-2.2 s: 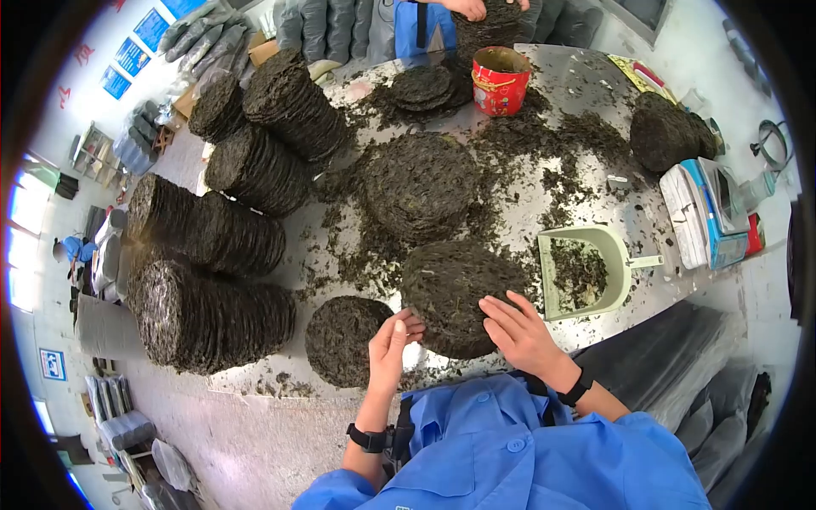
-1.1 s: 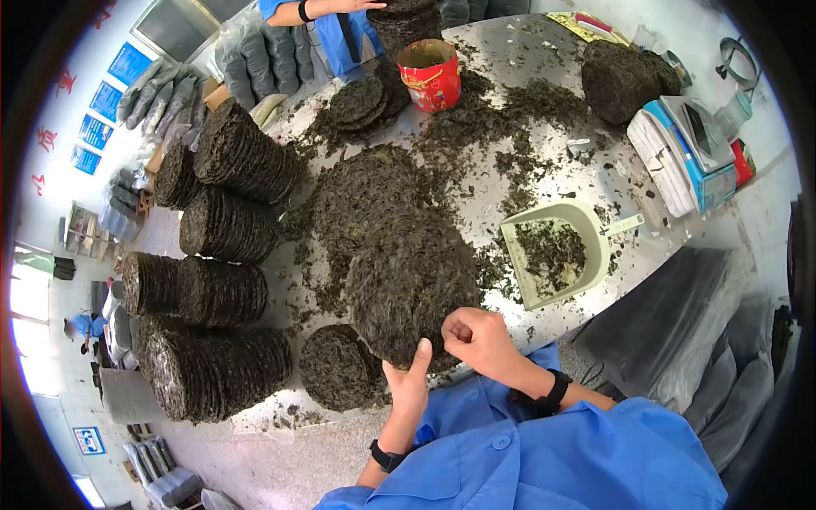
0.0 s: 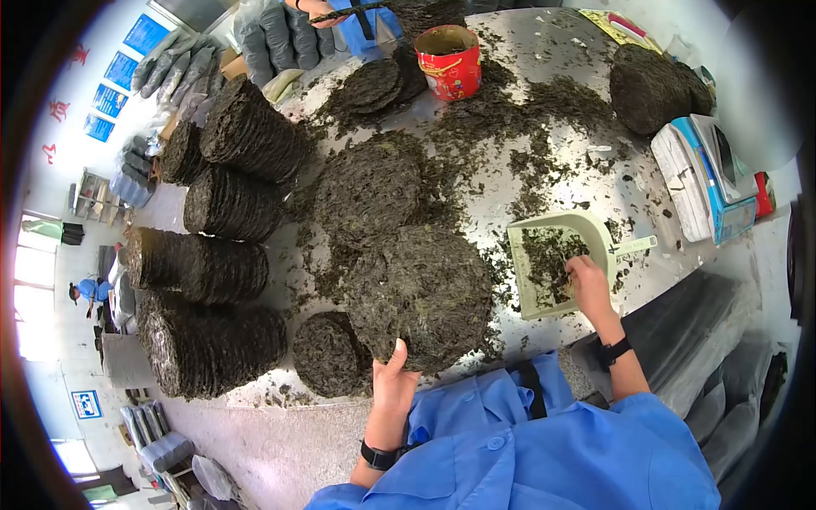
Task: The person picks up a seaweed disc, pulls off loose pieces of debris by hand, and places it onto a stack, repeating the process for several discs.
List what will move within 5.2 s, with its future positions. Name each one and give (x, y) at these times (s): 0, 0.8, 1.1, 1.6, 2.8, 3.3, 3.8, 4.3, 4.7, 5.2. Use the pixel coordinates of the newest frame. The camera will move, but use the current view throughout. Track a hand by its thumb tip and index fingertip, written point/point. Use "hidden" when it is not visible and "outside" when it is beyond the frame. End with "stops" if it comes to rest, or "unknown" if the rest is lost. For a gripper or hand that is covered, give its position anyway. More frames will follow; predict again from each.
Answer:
dark round seaweed disc: (418, 300) (419, 309) (408, 335) (398, 317) (387, 344) (413, 358) (423, 366) (421, 347) (357, 353) (323, 357)
left hand: (398, 341)/(395, 324) (364, 358)/(376, 337) (324, 360)/(350, 339) (354, 368)/(326, 337) (328, 371)/(334, 355) (361, 371)/(369, 356) (378, 383)/(380, 362) (359, 375)/(365, 356) (306, 387)/(311, 366) (357, 395)/(342, 373)
right hand: (574, 275)/(575, 271) (481, 307)/(487, 284) (470, 313)/(447, 293) (447, 310)/(445, 313) (427, 319)/(433, 313) (383, 368)/(381, 361) (402, 365)/(402, 363) (557, 260)/(556, 259) (572, 272)/(577, 266) (478, 320)/(485, 310)

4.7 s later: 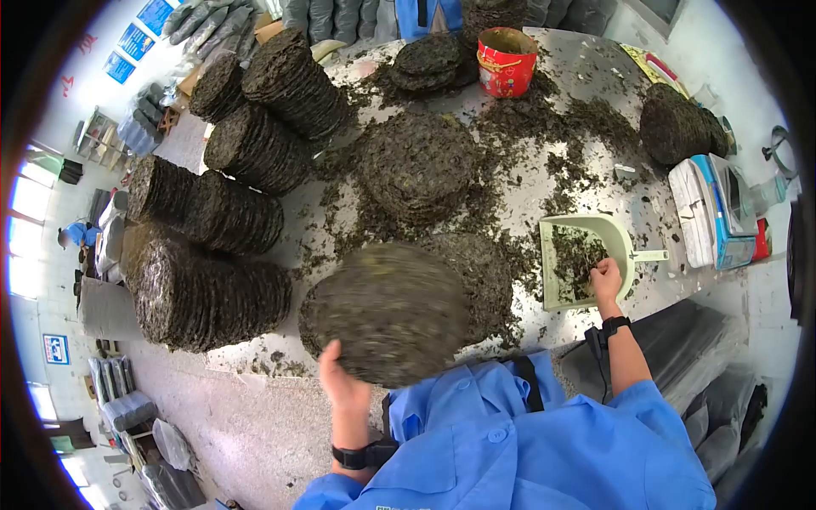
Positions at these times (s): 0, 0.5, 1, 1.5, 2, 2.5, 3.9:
dark round seaweed disc: (389, 315) (339, 321) stops
dark round seaweed disc: (474, 280) (474, 280) (443, 290) (495, 276) (498, 286) (489, 287) (481, 286)
left hand: (334, 343)/(340, 321) (374, 365)/(361, 339) (405, 328)/(394, 303) (410, 310)/(419, 298) (417, 317)/(416, 306) (409, 317)/(407, 306) (469, 345)/(460, 315)
right hand: (595, 270)/(600, 265) (522, 294)/(530, 283) (475, 325)/(473, 301) (557, 272)/(548, 286) (556, 277)/(539, 273) (550, 272)/(536, 268) (497, 326)/(497, 323)

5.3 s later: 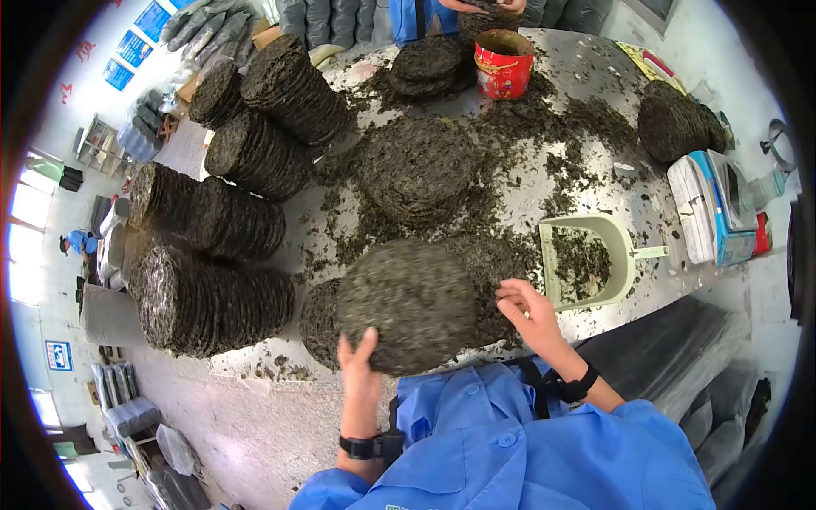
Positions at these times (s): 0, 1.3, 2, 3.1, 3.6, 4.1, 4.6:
dark round seaweed disc: (405, 306) (344, 323) (344, 323) (344, 323) (344, 323) (344, 323) hidden
dark round seaweed disc: (492, 280) (476, 305) (478, 345) (499, 309) (495, 277) (404, 312) (345, 328)
left hand: (372, 332)/(356, 316) (412, 327)/(416, 299) (450, 345)/(453, 300) (456, 319)/(453, 281) (435, 295)/(449, 274) (369, 337)/(361, 321) (328, 339)/(310, 323)
right hand: (501, 302)/(504, 287) (549, 273)/(528, 273) (489, 301)/(491, 293) (599, 249)/(602, 237) (557, 282)/(551, 275) (526, 297)/(527, 273) (499, 341)/(488, 308)

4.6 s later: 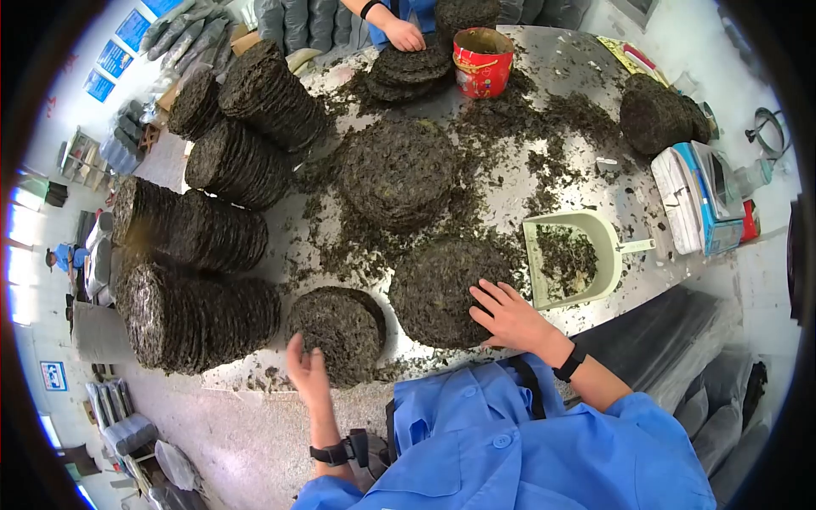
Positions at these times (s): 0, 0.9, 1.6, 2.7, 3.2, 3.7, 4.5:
dark round seaweed disc: (453, 292) (479, 293) (560, 266) (574, 250) (589, 245) (582, 243) (572, 233)
left hand: (316, 350)/(298, 334) (429, 320)/(430, 297) (516, 303)/(517, 274) (544, 260)/(537, 248) (560, 261)/(556, 242) (554, 253)/(546, 239) (543, 247)/(534, 235)
right hand: (488, 344)/(475, 311) (535, 303)/(523, 297) (554, 286)/(565, 273) (592, 252)/(594, 250) (582, 258)/(584, 257) (578, 261)/(580, 260) (603, 251)/(607, 246)

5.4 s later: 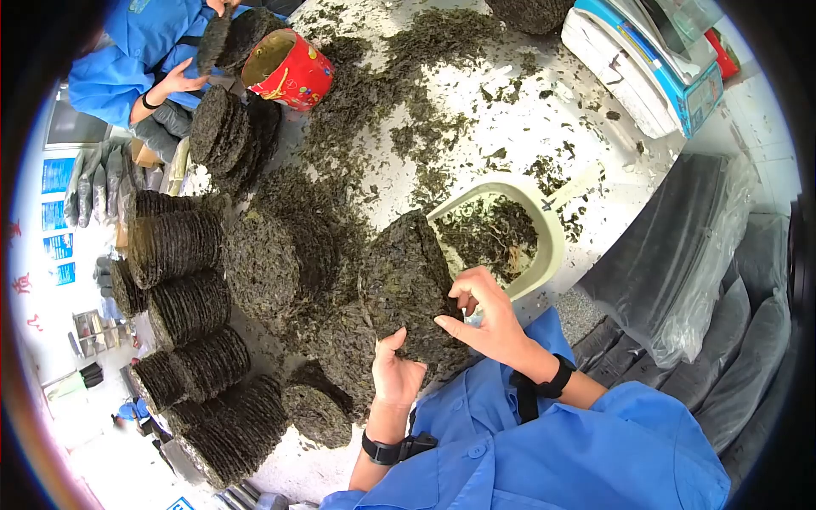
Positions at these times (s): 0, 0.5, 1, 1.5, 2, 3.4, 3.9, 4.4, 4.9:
dark round seaweed disc: (411, 288) (424, 287) (429, 290) (432, 301) (436, 299) (405, 300) (408, 306) (417, 299) (427, 292)
left hand: (397, 330)/(407, 307) (413, 321)/(416, 299) (416, 322)/(419, 301) (420, 332)/(420, 306) (425, 334)/(426, 310) (390, 343)/(405, 312) (392, 350)/(400, 318) unknown
right hand: (443, 317)/(453, 294) (465, 287)/(466, 290) (466, 290)/(467, 281) (461, 307)/(461, 303) (455, 316)/(456, 310) (460, 304)/(452, 300) (449, 306)/(445, 306) (464, 288)/(451, 282) (495, 286)/(488, 272)

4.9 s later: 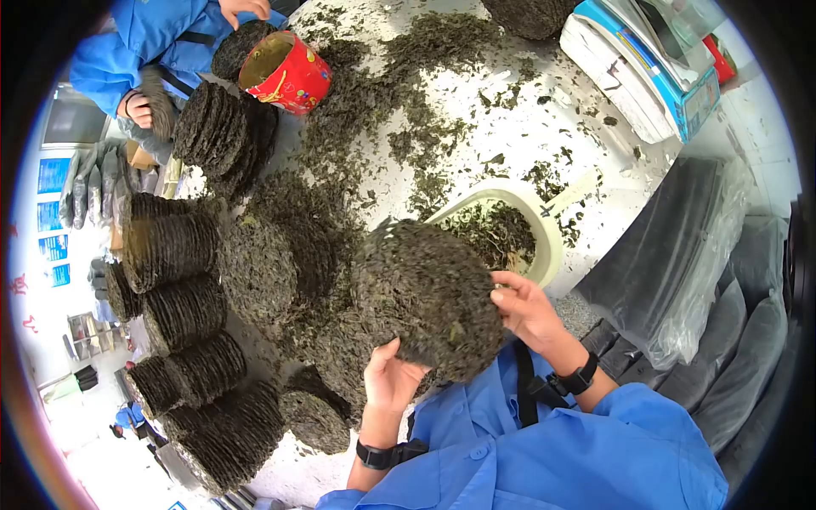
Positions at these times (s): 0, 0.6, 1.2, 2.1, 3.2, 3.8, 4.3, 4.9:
dark round seaweed disc: (427, 300) (415, 322) (375, 362) (357, 429) (343, 420) (338, 398) (335, 405) (311, 423)
left hand: (395, 343)/(409, 316) (376, 369)/(373, 341) (345, 408)/(341, 383) (334, 449)/(336, 434) (315, 433)/(320, 423) (338, 448)/(288, 443) (326, 441)/(316, 424) (309, 448)/(299, 442)
right hand: (495, 293)/(487, 279) (487, 307)/(485, 288) (441, 352)/(440, 325) (392, 408)/(377, 390) (370, 405)/(367, 405) (368, 403)/(370, 349) (369, 402)/(372, 360) (401, 422)/(366, 399)

